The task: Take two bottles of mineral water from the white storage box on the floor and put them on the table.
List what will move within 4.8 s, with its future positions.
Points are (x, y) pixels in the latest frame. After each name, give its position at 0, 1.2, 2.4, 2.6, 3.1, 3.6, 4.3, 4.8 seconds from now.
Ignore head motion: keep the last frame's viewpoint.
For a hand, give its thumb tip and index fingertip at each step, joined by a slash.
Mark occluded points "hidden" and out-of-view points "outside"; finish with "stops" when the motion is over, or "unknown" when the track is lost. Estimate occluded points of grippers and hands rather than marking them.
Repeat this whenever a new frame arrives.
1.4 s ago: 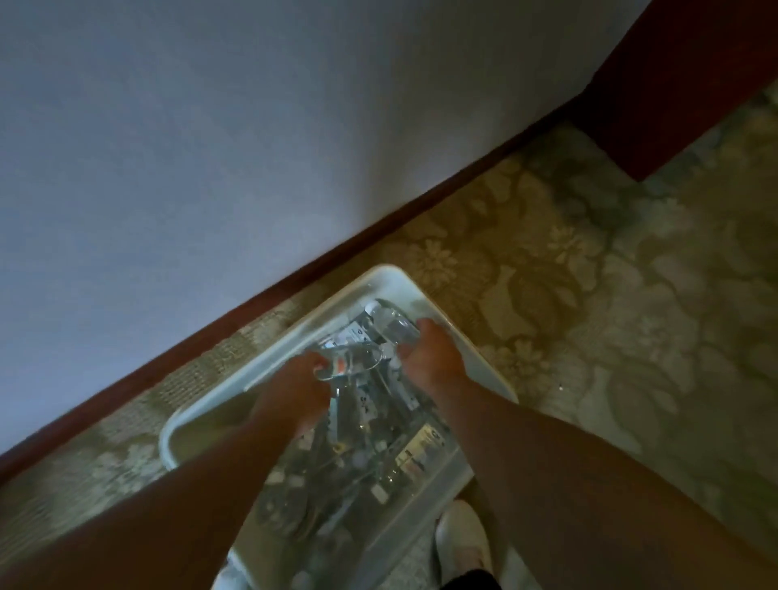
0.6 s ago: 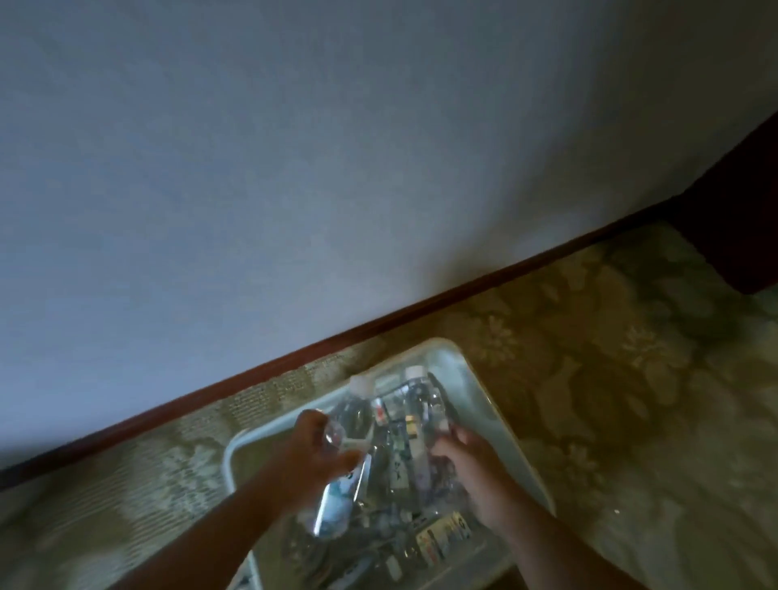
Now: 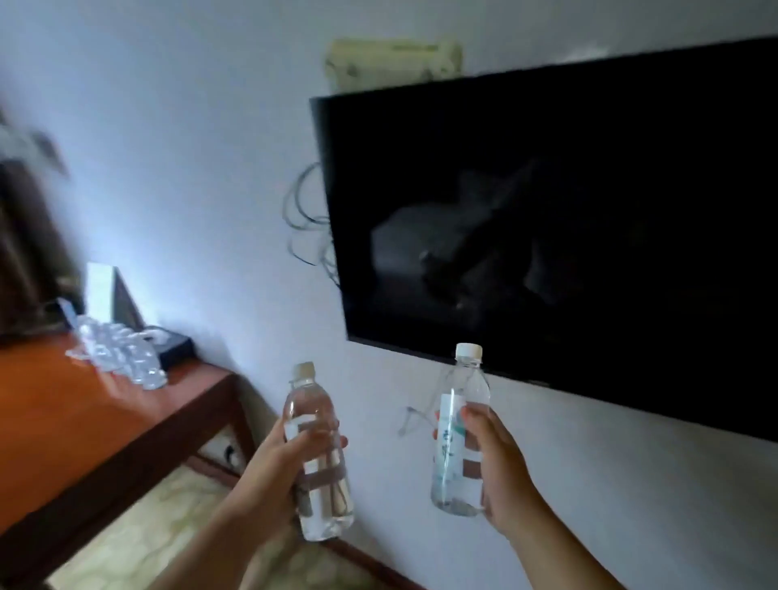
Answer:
clear water bottle with white cap: (316, 455) (62, 273) (172, 335) (174, 339) (176, 338) (172, 337) (65, 307) hidden
clear water bottle with white cap: (459, 432) (124, 286) (180, 334) (184, 338) (185, 337) (183, 338) (77, 303) hidden
left hand: (339, 444)/(335, 417) (67, 260)/(60, 245) (174, 328)/(176, 314) (174, 328)/(181, 316) (177, 325)/(183, 318) (175, 325)/(180, 315) (114, 254)/(122, 258) (58, 281)/(55, 286)
right hand: (455, 415)/(446, 416) (107, 274)/(127, 267) (172, 337)/(190, 332) (175, 342)/(195, 336) (179, 344)/(202, 334) (179, 345)/(205, 332) (150, 273)/(147, 272) (57, 335)/(48, 339)

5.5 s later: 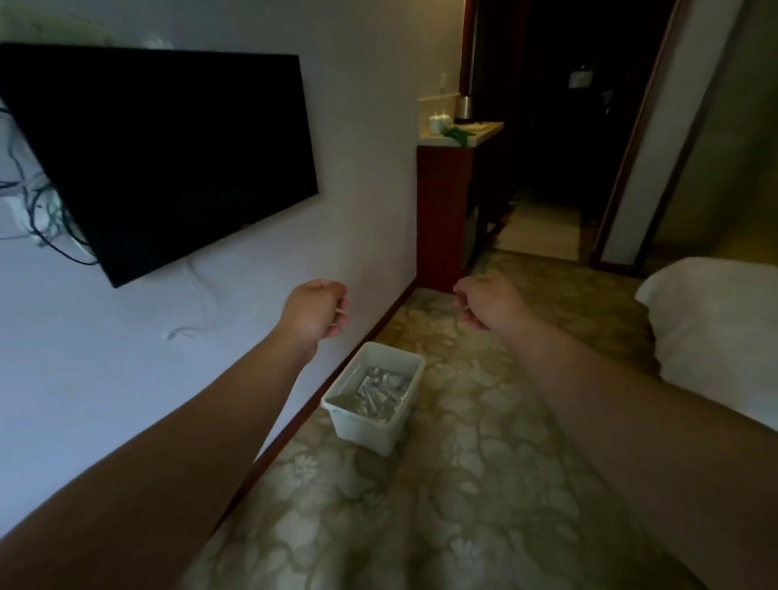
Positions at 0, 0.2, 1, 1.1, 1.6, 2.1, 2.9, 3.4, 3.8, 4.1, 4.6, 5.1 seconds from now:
clear water bottle with white cap: hidden hidden hidden hidden hidden hidden (387, 421) (363, 371) (338, 311) (304, 254) (249, 174) (146, 189)
clear water bottle with white cap: hidden hidden hidden hidden hidden (387, 353) (395, 383) (375, 353) (344, 300) (317, 256) (251, 178) (200, 175)
left hand: (339, 290)/(348, 292) (365, 291)/(374, 292) (343, 270)/(347, 271) (345, 277)/(348, 278) (353, 303)/(356, 301) (359, 365)/(363, 363) (390, 411)/(378, 415) (358, 365)/(360, 365) (350, 310)/(340, 307) (314, 247)/(308, 254) (253, 163)/(238, 170) (161, 168)/(104, 175)
right hand: (462, 286)/(453, 296) (467, 299)/(458, 306) (399, 274)/(397, 279) (395, 279)/(394, 284) (392, 300)/(393, 302) (390, 354)/(392, 359) (400, 390)/(400, 383) (377, 361)/(367, 352) (346, 303)/(340, 303) (315, 256)/(305, 256) (257, 166)/(242, 166) (199, 159)/(181, 163)

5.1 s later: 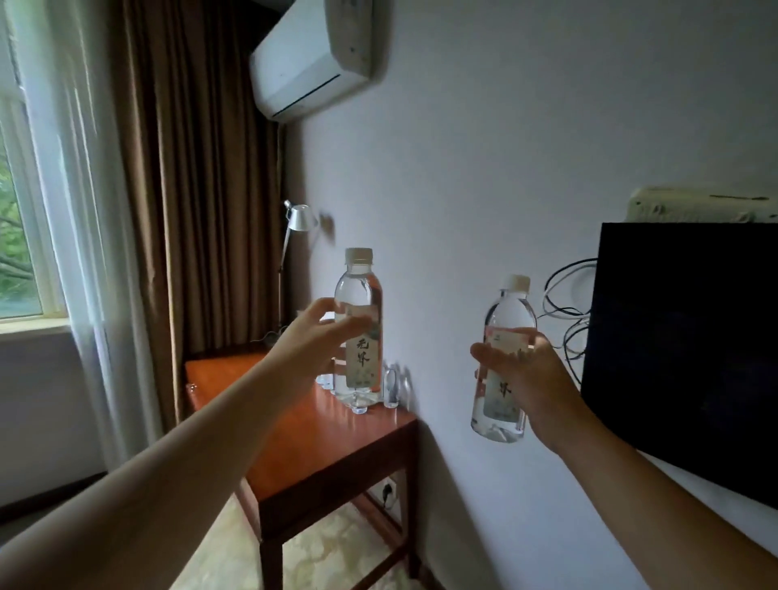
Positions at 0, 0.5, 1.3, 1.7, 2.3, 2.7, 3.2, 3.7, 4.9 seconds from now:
clear water bottle with white cap: (357, 331) (308, 342) (367, 347) (374, 365) (372, 377) (371, 377) (369, 374) (368, 370) hidden
clear water bottle with white cap: (504, 361) (386, 353) (393, 374) (391, 383) (394, 393) (380, 387) (378, 388) (376, 386) hidden
left hand: (371, 326)/(361, 315) (321, 345)/(309, 311) (373, 347)/(376, 327) (376, 365)/(386, 353) (373, 372)/(384, 365) (370, 367)/(381, 365) (367, 366)/(377, 364) (365, 361)/(375, 359) (498, 446)/(504, 453)
right hand: (470, 343)/(485, 341) (372, 335)/(379, 332) (387, 368)/(403, 360) (382, 377)/(401, 372) (387, 389)/(402, 385) (375, 383)/(388, 382) (372, 385)/(388, 382) (371, 384)/(383, 382) outside

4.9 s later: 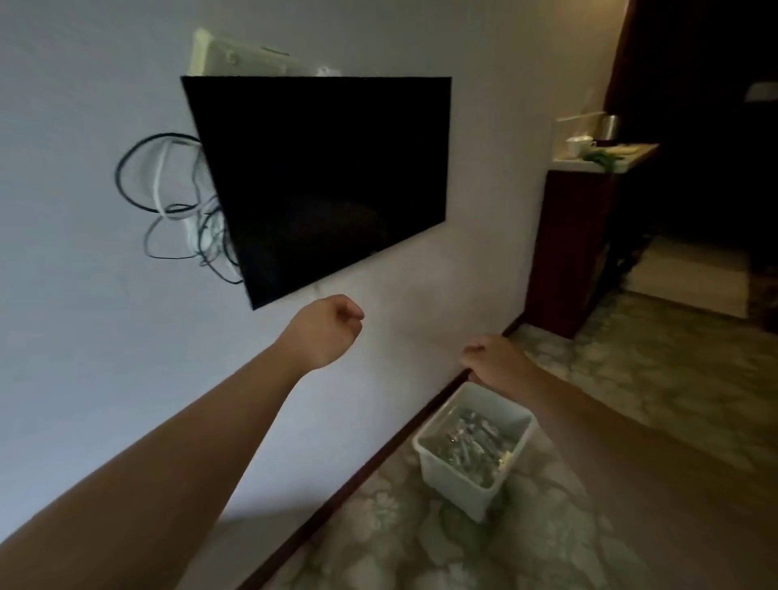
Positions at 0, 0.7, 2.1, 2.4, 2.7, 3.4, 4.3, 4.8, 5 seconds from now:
clear water bottle with white cap: hidden hidden (478, 487) (471, 461) (446, 384) (418, 268) (34, 467) outside outside
clear water bottle with cream cap: hidden hidden (498, 454) (488, 424) (471, 349) (479, 209) (261, 318) outside outside
left hand: (355, 320)/(365, 317) (464, 345)/(466, 342) (471, 477)/(467, 474) (476, 452)/(469, 455) (455, 384)/(454, 387) (434, 250)/(398, 274) (65, 427)/outside outside outside
right hand: (465, 353)/(461, 360) (554, 358)/(552, 365) (510, 466)/(497, 464) (490, 442)/(491, 439) (465, 361)/(464, 372) (427, 237)/(421, 260) (162, 335)/(153, 325) outside outside

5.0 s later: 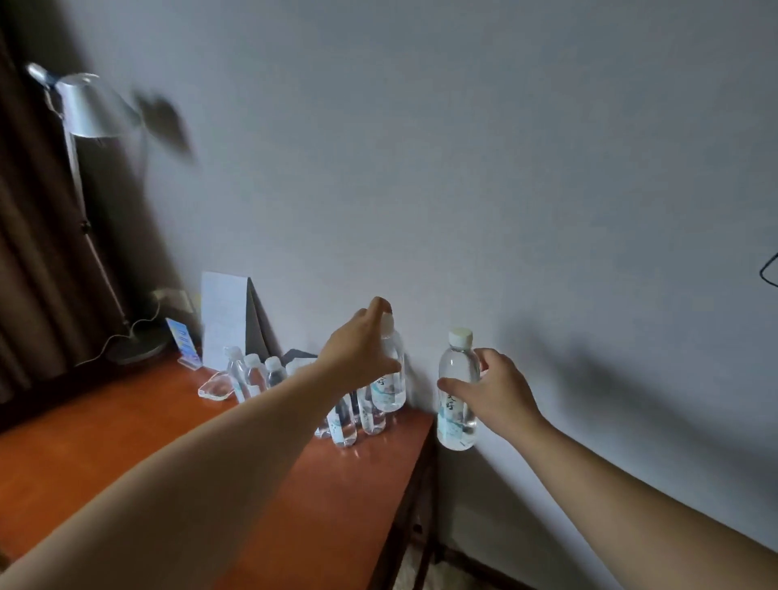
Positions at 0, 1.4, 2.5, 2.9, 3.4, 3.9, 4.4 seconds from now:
clear water bottle with white cap: (387, 365) (403, 380) (384, 354) hidden hidden hidden hidden
clear water bottle with cream cap: (458, 391) (415, 403) (396, 405) stops
left hand: (397, 363)/(387, 318) (398, 366)/(409, 362) (375, 331)/(386, 333) (605, 370)/(602, 367) unknown
right hand: (438, 381)/(463, 358) (403, 410)/(422, 389) (471, 430)/(479, 420) (722, 498)/(710, 513) unknown

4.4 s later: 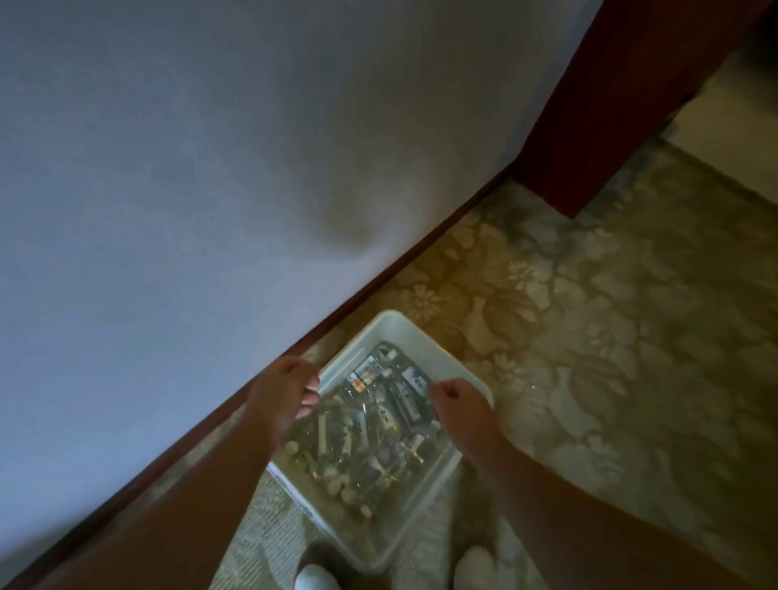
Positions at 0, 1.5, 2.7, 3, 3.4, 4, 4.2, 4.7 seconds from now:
left hand: (309, 380)/(314, 379) (295, 410)/(278, 389) unknown
right hand: (431, 386)/(430, 402) (389, 422)/(390, 381) unknown

